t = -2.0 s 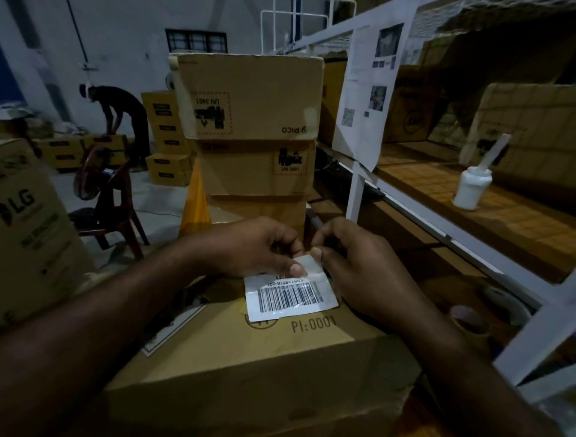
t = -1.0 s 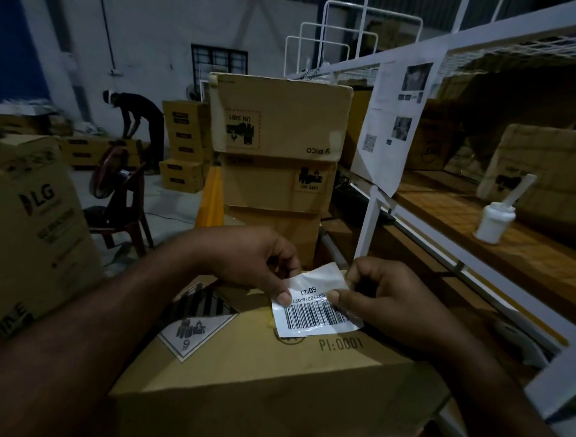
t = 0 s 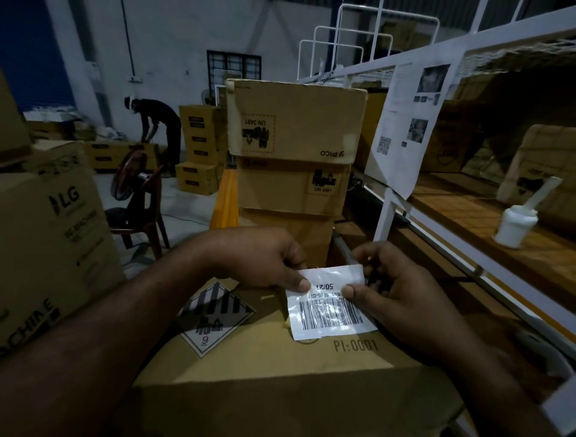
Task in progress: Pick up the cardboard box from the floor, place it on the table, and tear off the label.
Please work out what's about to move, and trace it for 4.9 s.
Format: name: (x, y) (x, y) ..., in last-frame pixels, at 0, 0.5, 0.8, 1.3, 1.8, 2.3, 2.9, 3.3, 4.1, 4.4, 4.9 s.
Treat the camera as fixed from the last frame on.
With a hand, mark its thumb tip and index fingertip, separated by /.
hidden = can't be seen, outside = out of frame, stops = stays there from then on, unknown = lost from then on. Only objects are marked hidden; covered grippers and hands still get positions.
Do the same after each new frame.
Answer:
white barcode label with brown tape: (328, 303) (312, 300) (311, 299) (319, 303) (321, 281) (330, 282) (318, 276) (319, 222) (296, 250) (290, 248) (300, 247)
left hand: (310, 284)/(306, 289) (311, 276)/(308, 285) (309, 276)/(308, 287) (316, 270)/(314, 280) (297, 234)/(289, 243) (320, 284)/(330, 276) (303, 301)/(321, 272) (296, 186)/(307, 240) (285, 234)/(286, 238) (279, 233)/(281, 239) (286, 236)/(288, 240)
right hand: (341, 290)/(348, 265) (294, 335)/(316, 314) (292, 336)/(313, 312) (287, 337)/(310, 301) (324, 288)/(322, 292) (340, 297)/(334, 279) (339, 285)/(336, 271) (361, 243)/(349, 226) (299, 310)/(319, 265) (303, 344)/(317, 275) (331, 330)/(330, 268)

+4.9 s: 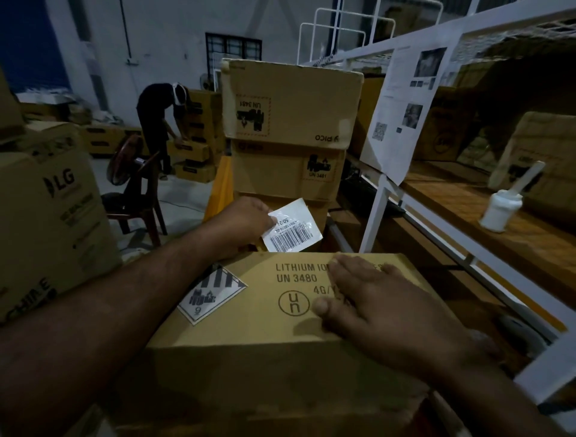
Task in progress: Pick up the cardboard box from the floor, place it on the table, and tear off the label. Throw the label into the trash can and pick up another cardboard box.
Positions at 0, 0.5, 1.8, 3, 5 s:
white barcode label with brown tape: (291, 228) (292, 230) (272, 179) (65, 418) outside
left hand: (277, 217)/(279, 221) (279, 218)/(282, 220) (253, 181)/(257, 180) (20, 428)/(20, 424) outside
right hand: (312, 299)/(318, 246) (303, 329)/(324, 249) (279, 223)/(277, 191) (90, 373)/(78, 366) outside

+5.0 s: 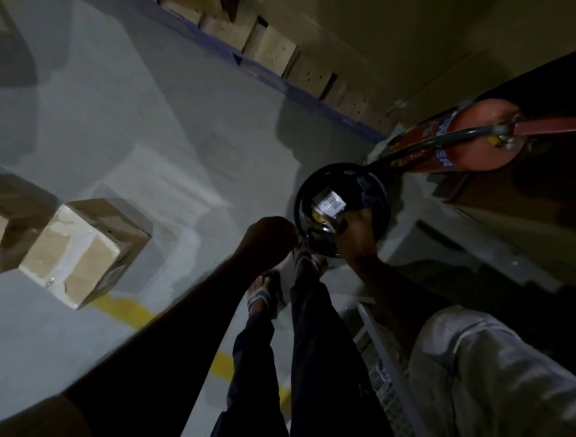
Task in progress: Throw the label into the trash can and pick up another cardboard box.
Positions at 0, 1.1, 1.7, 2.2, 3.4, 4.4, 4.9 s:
white barcode label with brown tape: (329, 205) (182, 305) hidden hidden hidden hidden hidden
PICO cardboard box: (85, 252) (85, 252) (85, 252) (66, 254) hidden hidden hidden
left hand: (293, 237)/(294, 234) outside outside (39, 300)/(46, 302) unknown
right hand: (342, 231)/(341, 232) (33, 315)/(54, 319) (12, 282)/(34, 278) (59, 255)/(72, 249) unknown

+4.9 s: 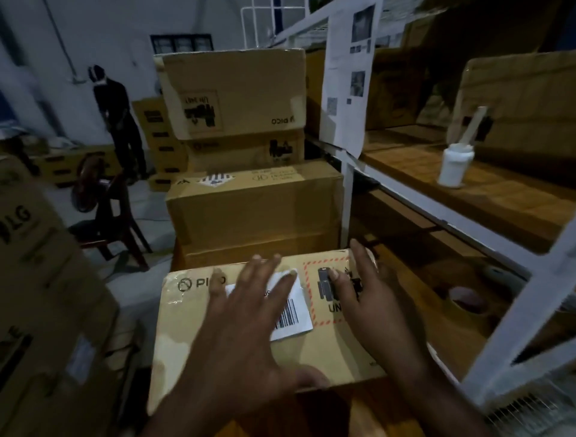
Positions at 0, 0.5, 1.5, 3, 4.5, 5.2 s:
PICO cardboard box: (275, 324) (276, 334) (253, 289) stops
white barcode label with clear tape: (286, 308) (286, 308) (268, 286) (257, 301) (268, 276) (242, 214)
left hand: (332, 375)/(296, 268) (304, 328)/(298, 324) (287, 308)/(289, 311) (241, 282)/(256, 257) (248, 284)/(226, 291) (213, 209)/(214, 220)
right hand: (339, 270)/(355, 237) (333, 281)/(353, 240) (294, 273)/(304, 289) (271, 285)/(276, 290) (271, 259)/(274, 236) (229, 343)/(254, 310)

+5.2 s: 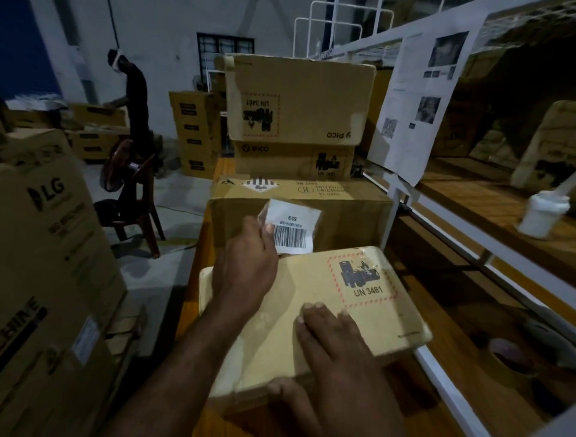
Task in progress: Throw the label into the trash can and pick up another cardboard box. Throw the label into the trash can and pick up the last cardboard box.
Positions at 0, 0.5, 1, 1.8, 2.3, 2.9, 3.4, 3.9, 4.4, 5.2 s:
white barcode label with clear tape: (291, 227) (294, 226) (290, 224) (293, 227) (284, 223) (248, 219) (252, 246) outside hidden outside
left hand: (270, 219)/(266, 230) (266, 219)/(264, 231) (265, 215)/(265, 232) (267, 216)/(268, 231) (258, 213)/(262, 228) (224, 225)/(221, 240) (223, 255)/(221, 255) outside unknown
right hand: (276, 371)/(296, 333) (243, 352)/(260, 304) (263, 341)/(274, 296) (290, 294)/(308, 253) (270, 325)/(289, 262) (270, 311)/(276, 257) (287, 248)/(280, 236) (110, 393)/(104, 396) unknown

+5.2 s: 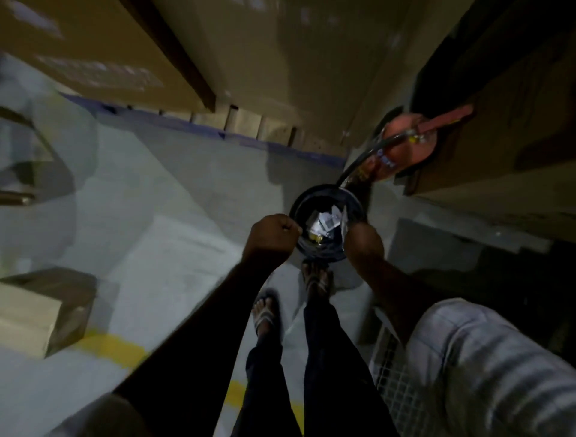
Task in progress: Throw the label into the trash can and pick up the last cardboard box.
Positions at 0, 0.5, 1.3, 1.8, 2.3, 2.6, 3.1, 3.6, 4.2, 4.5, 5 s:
small taped cardboard box with shipping label: (43, 313) (43, 313) (43, 313) (43, 313) (41, 307) (34, 310) outside outside hidden hidden hidden
left hand: (298, 229)/(297, 238) (177, 245)/(171, 248) outside outside outside outside outside unknown
right hand: (354, 227)/(354, 230) (251, 233)/(258, 232) outside outside outside/(5, 286) outside outside unknown

